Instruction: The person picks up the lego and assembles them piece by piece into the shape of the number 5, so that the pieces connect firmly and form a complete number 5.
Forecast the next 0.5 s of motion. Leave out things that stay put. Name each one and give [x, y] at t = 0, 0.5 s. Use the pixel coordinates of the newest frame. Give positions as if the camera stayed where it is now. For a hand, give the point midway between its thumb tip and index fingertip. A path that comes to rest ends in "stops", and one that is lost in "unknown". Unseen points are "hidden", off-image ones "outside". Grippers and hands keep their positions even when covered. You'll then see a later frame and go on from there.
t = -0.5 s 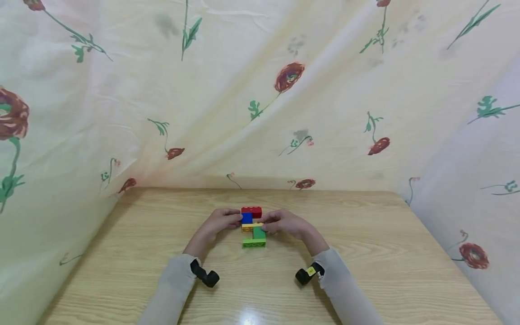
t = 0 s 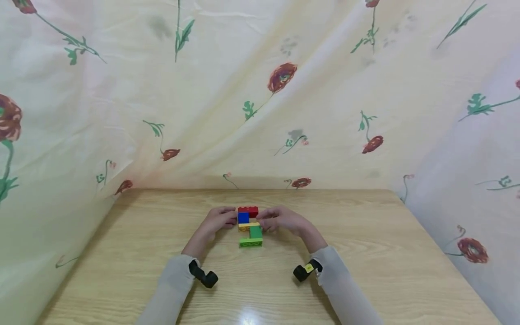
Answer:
right hand: [267, 221] [269, 206]

